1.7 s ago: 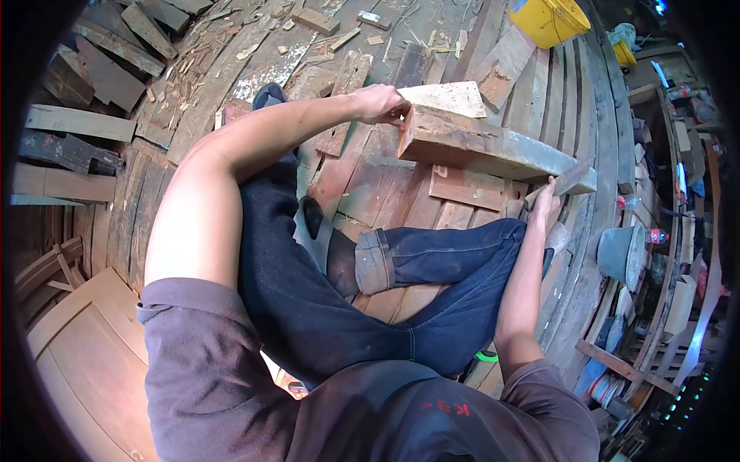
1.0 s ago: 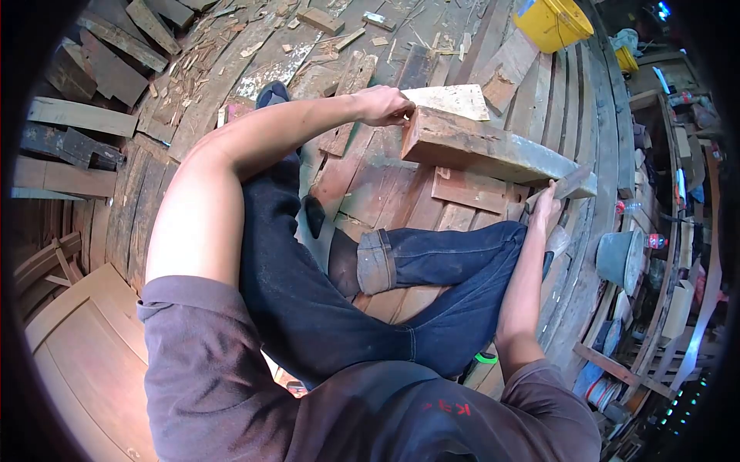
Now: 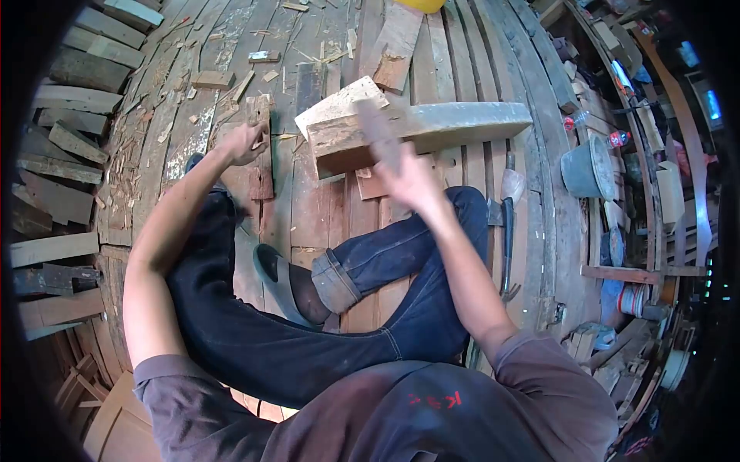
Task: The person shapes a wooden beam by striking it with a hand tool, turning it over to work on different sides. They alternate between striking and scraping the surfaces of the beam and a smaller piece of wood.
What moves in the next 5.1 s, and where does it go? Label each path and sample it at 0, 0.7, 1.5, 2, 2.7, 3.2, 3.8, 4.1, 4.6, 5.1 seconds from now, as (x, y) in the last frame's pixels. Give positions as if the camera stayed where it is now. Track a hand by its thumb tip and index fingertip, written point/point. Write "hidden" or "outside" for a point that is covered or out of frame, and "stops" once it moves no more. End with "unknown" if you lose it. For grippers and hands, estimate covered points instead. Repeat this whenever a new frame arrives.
wooden sanding stick with sandpaper: (382, 141) (458, 133) (421, 146) (429, 145) (402, 146) (361, 152) (340, 144) (353, 123) (335, 132) (371, 121)
left hand: (265, 144)/(264, 132) (272, 110)/(269, 113) (303, 95)/(309, 125) (294, 97)/(309, 128) (290, 101)/(307, 128) (284, 97)/(305, 127) (275, 108)/(280, 130) (243, 135)/(234, 144) (250, 139)/(243, 131) (250, 139)/(239, 139)
right hand: (382, 165)/(403, 151) (443, 144)/(460, 143) (422, 168)/(433, 153) (423, 167)/(438, 158) (395, 167)/(420, 155) (360, 177)/(385, 161) (344, 168)/(362, 165) (346, 141)/(362, 138) (344, 138)/(368, 133) (363, 127)/(385, 127)

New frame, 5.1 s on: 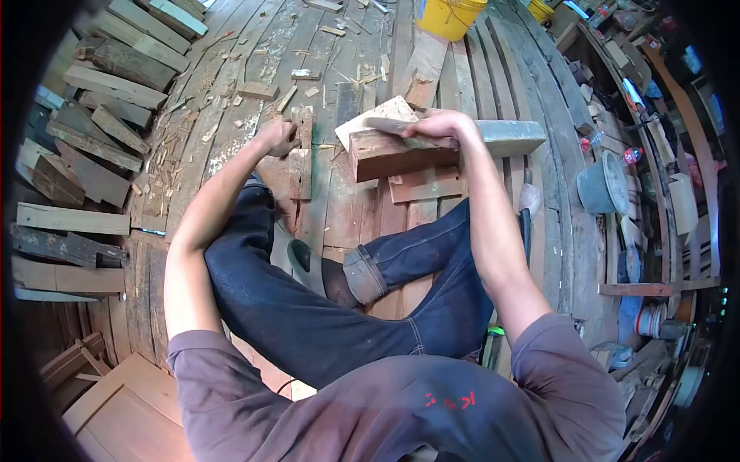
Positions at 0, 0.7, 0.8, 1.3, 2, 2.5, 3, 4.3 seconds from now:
wooden sanding stick with sandpaper: (405, 129) (443, 160) (441, 164) (436, 162) (435, 164) (434, 165) (433, 165) (373, 118)
left hand: (297, 141)/(287, 140) (335, 127)/(330, 127) (346, 130)/(345, 126) (362, 132)/(361, 131) (363, 127)/(352, 132) (336, 114)/(331, 120) (361, 128)/(355, 129) (303, 131)/(295, 126)
right hand: (398, 133)/(416, 136) (441, 172)/(451, 165) (438, 175)/(450, 167) (433, 178)/(450, 168) (431, 178)/(448, 169) (430, 178)/(446, 171) (427, 180)/(446, 172) (379, 115)/(395, 120)

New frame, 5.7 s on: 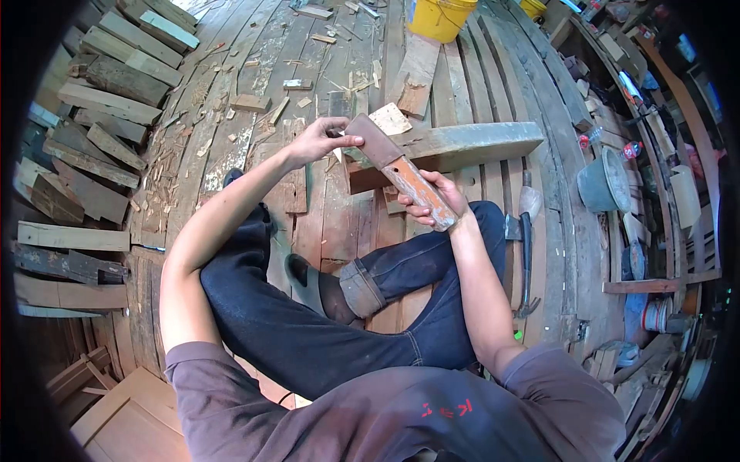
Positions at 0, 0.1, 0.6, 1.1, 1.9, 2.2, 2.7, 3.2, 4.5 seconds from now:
wooden sanding stick with sandpaper: (401, 171) (400, 171) (399, 169) (441, 163) (451, 156) (426, 166) (417, 168) (403, 169) (505, 146)
left hand: (362, 141)/(361, 139) (361, 137)/(360, 138) (366, 136)/(362, 133) (351, 128)/(341, 122) (335, 129)/(331, 134) (353, 178)/(346, 141) (351, 178)/(345, 142) (349, 179)/(346, 143) (356, 178)/(354, 141)
right hand: (426, 170)/(396, 177) (425, 170)/(395, 176) (424, 168)/(394, 176) (441, 184)/(450, 160) (452, 178)/(457, 158) (425, 190)/(429, 165) (421, 197)/(424, 169) (407, 199)/(408, 169) (500, 161)/(508, 144)

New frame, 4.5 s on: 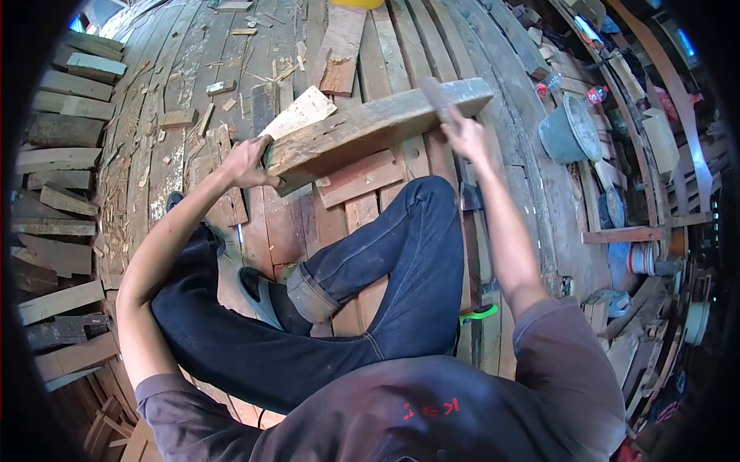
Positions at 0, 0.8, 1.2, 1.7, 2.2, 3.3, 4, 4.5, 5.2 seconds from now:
long weathered wooden beam: (379, 126) (382, 125) (375, 126) (368, 128) (363, 129) (366, 132) (372, 126) (374, 128) (379, 124)
wooden sanding stick with sandpaper: (446, 110) (378, 133) (431, 112) (407, 118) (354, 141) (296, 172) (347, 153) (387, 127) (461, 110)
left hand: (277, 183)/(270, 142) (273, 181)/(267, 139) (274, 183)/(268, 140) (269, 190)/(267, 137) (252, 201)/(252, 162) (235, 181)/(255, 159) (247, 177)/(255, 153) (278, 181)/(269, 143) (285, 175)/(278, 134)
right hand: (441, 128)/(449, 107) (388, 156)/(390, 126) (424, 128)/(433, 104) (398, 140)/(412, 113) (352, 168)/(362, 134) (299, 206)/(303, 168) (353, 183)/(355, 146) (393, 151)/(395, 124) (453, 121)/(463, 103)

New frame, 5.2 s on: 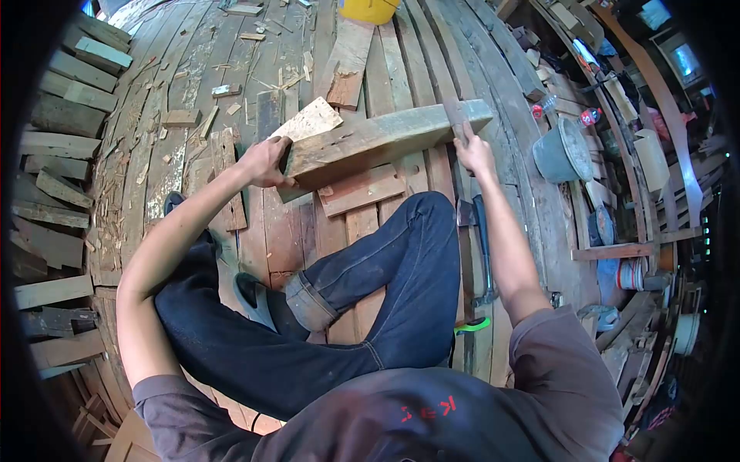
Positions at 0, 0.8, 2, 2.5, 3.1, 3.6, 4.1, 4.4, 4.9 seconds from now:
long weathered wooden beam: (386, 139) (390, 136) (398, 137) (398, 137) (398, 135) (389, 137) (395, 137) (396, 136) (403, 137)
wooden sanding stick with sandpaper: (462, 129) (397, 137) (397, 136) (396, 135) (382, 135) (408, 136) (402, 141) (453, 124) (424, 125)
right hand: (454, 140)/(464, 122) (404, 163)/(405, 132) (397, 172)/(403, 138) (399, 173)/(401, 138) (390, 183)/(387, 146) (407, 158)/(429, 138) (410, 164)/(426, 143) (445, 138)/(463, 132) (423, 142)/(439, 139)

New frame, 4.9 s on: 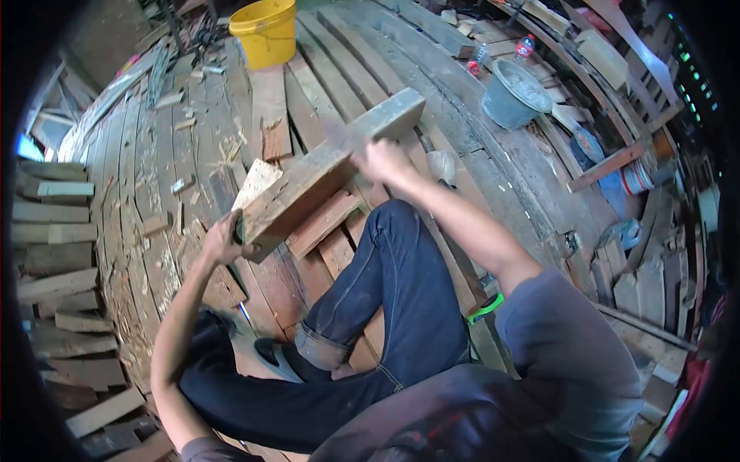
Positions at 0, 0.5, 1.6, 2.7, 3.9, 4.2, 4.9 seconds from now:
long weathered wooden beam: (330, 167) (342, 161) (331, 166) (120, 372) (194, 356) (204, 396) (207, 404)
wooden sanding stick with sandpaper: (350, 143) (402, 123) (395, 137) (206, 222) (92, 258) (121, 342) (211, 420)
left hand: (253, 251)/(238, 210) (252, 246)/(236, 202) (270, 231)/(241, 199) (122, 417)/(79, 392) (249, 423)/(230, 434) (267, 439)/(260, 458) (277, 441)/(264, 458)
right hand: (356, 160)/(372, 148) (398, 139)/(418, 127) (391, 150)/(407, 141) (197, 215)/(199, 233) (87, 277)/(97, 267) (122, 342)/(122, 322) (223, 419)/(207, 403)

